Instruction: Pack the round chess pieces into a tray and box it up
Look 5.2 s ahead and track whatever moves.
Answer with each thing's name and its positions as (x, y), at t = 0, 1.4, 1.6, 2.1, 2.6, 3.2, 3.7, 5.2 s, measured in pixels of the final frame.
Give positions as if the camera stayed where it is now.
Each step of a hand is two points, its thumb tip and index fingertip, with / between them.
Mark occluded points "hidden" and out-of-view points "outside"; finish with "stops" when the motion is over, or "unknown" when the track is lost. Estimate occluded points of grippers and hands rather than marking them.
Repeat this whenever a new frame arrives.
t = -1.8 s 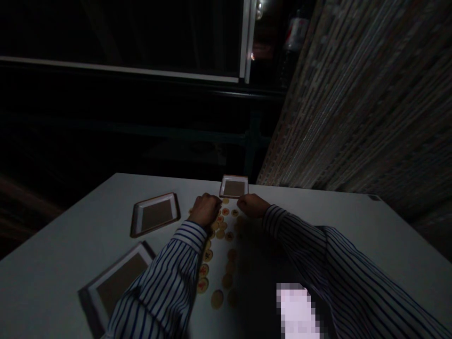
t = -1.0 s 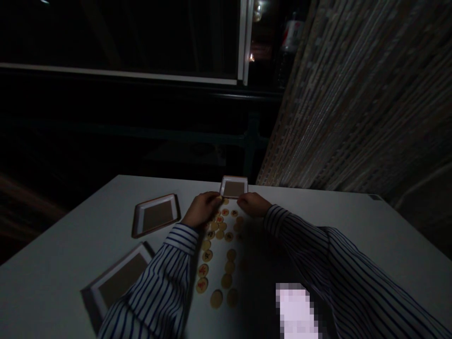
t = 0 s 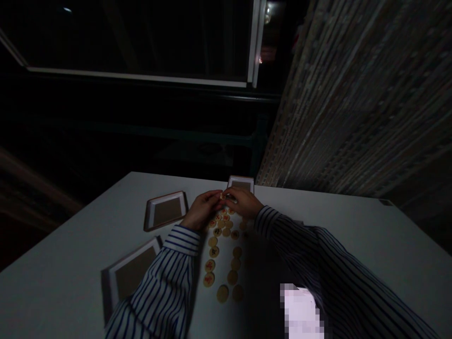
round wooden chess piece: hidden hidden hidden hidden (241, 213) (243, 211) (246, 214) (269, 214)
left hand: (222, 195)/(223, 192) (201, 207)/(205, 204) (204, 207)/(208, 204) (217, 212)/(222, 208) (224, 217)/(230, 213) (239, 219)/(241, 210) (248, 219)/(250, 213) (275, 218)/(271, 213)
right hand: (223, 202)/(222, 197) (225, 206)/(223, 206) (228, 203)/(227, 205) (250, 221)/(241, 217) (250, 222)/(243, 220) (247, 214)/(243, 214) (248, 214)/(243, 215) (275, 219)/(272, 215)

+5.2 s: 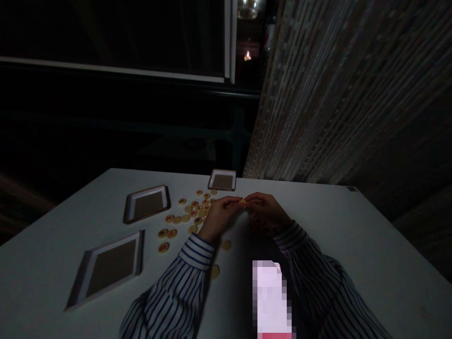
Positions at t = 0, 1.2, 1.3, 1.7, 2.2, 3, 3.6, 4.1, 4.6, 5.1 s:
round wooden chess piece: (243, 202) (252, 193) (252, 194) (251, 196) (252, 197) (252, 196) (252, 198) hidden hidden hidden
left hand: (245, 203)/(244, 200) (252, 195)/(251, 192) (252, 194)/(250, 191) (251, 195)/(249, 191) (252, 195)/(251, 195) (252, 194)/(251, 194) (250, 197)/(251, 197) (245, 202)/(247, 200) (246, 204)/(249, 203) (246, 205)/(248, 204)
right hand: (246, 205)/(245, 203) (256, 197)/(253, 193) (256, 197)/(252, 194) (257, 197)/(253, 192) (257, 197)/(254, 195) (253, 200)/(250, 194) (253, 204)/(250, 198) (259, 209)/(257, 208) (256, 209)/(258, 211) (257, 210)/(258, 211)

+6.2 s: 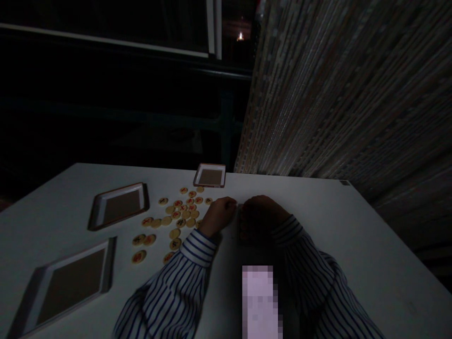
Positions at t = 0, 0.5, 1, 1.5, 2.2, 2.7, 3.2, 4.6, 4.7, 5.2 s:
left hand: (235, 205)/(238, 204) (236, 206)/(240, 206) (235, 207)/(241, 206) (235, 207)/(241, 206) (236, 206)/(240, 204) (236, 229)/(237, 219) (241, 248)/(245, 237) (242, 250)/(246, 235) stops
right hand: (247, 209)/(248, 211) (248, 211)/(247, 211) (247, 212)/(248, 212) (247, 212)/(248, 211) (252, 202)/(250, 197) (276, 229)/(272, 217) (275, 243)/(271, 226) stops

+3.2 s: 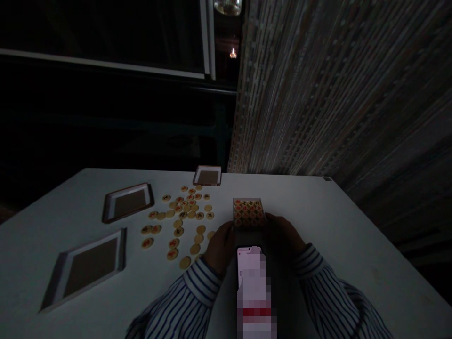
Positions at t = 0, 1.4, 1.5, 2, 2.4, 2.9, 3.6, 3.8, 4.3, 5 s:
left hand: (235, 231)/(238, 224) (236, 234)/(240, 223) (236, 234)/(240, 223) (237, 234)/(241, 223) (237, 233)/(242, 223) (239, 234)/(243, 224) (216, 229)/(220, 220) (194, 218)/(198, 211) (171, 197)/(173, 191) (173, 191)/(179, 188)
right hand: (265, 229)/(261, 215) (266, 229)/(262, 216) (266, 228)/(262, 216) (265, 228)/(260, 216) (265, 228)/(261, 218) (264, 228)/(260, 217) (260, 218)/(257, 212) (241, 211)/(239, 210) (208, 195)/(205, 193) (191, 194)/(190, 192)

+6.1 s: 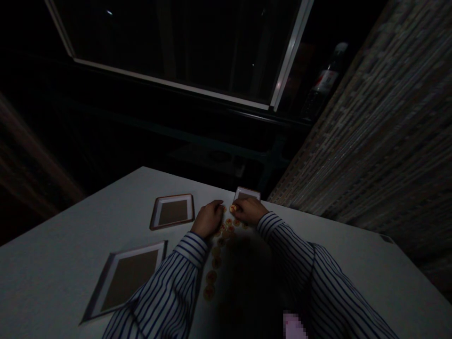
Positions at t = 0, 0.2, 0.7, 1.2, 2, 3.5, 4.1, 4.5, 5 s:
round wooden chess piece: (233, 208) (234, 207) (240, 213) (251, 226) (272, 252) hidden hidden hidden (287, 269)
left hand: (223, 206)/(224, 202) (227, 205)/(229, 203) (241, 213)/(241, 207) (256, 232)/(253, 222) (277, 255)/(272, 248) (279, 272)/(278, 267) (282, 271)/(280, 267) unknown
right hand: (233, 212)/(234, 209) (235, 213)/(233, 207) (242, 220)/(238, 211) (254, 234)/(250, 222) (274, 260)/(271, 249) (288, 281)/(280, 274) (287, 281)/(279, 274) (291, 281)/(283, 273) (295, 277)/(285, 269)

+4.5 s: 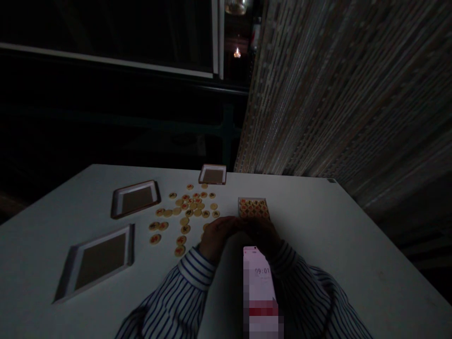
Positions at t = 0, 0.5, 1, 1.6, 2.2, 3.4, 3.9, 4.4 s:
round wooden chess piece: hidden (240, 218) (243, 209) (249, 194) (248, 190) hidden hidden hidden
right hand: (244, 226)/(239, 223) (245, 222)/(239, 219) (246, 214)/(242, 208) (253, 200)/(249, 193) (250, 196)/(247, 188) (255, 202)/(252, 197) (254, 202)/(252, 201) (254, 202)/(252, 201)

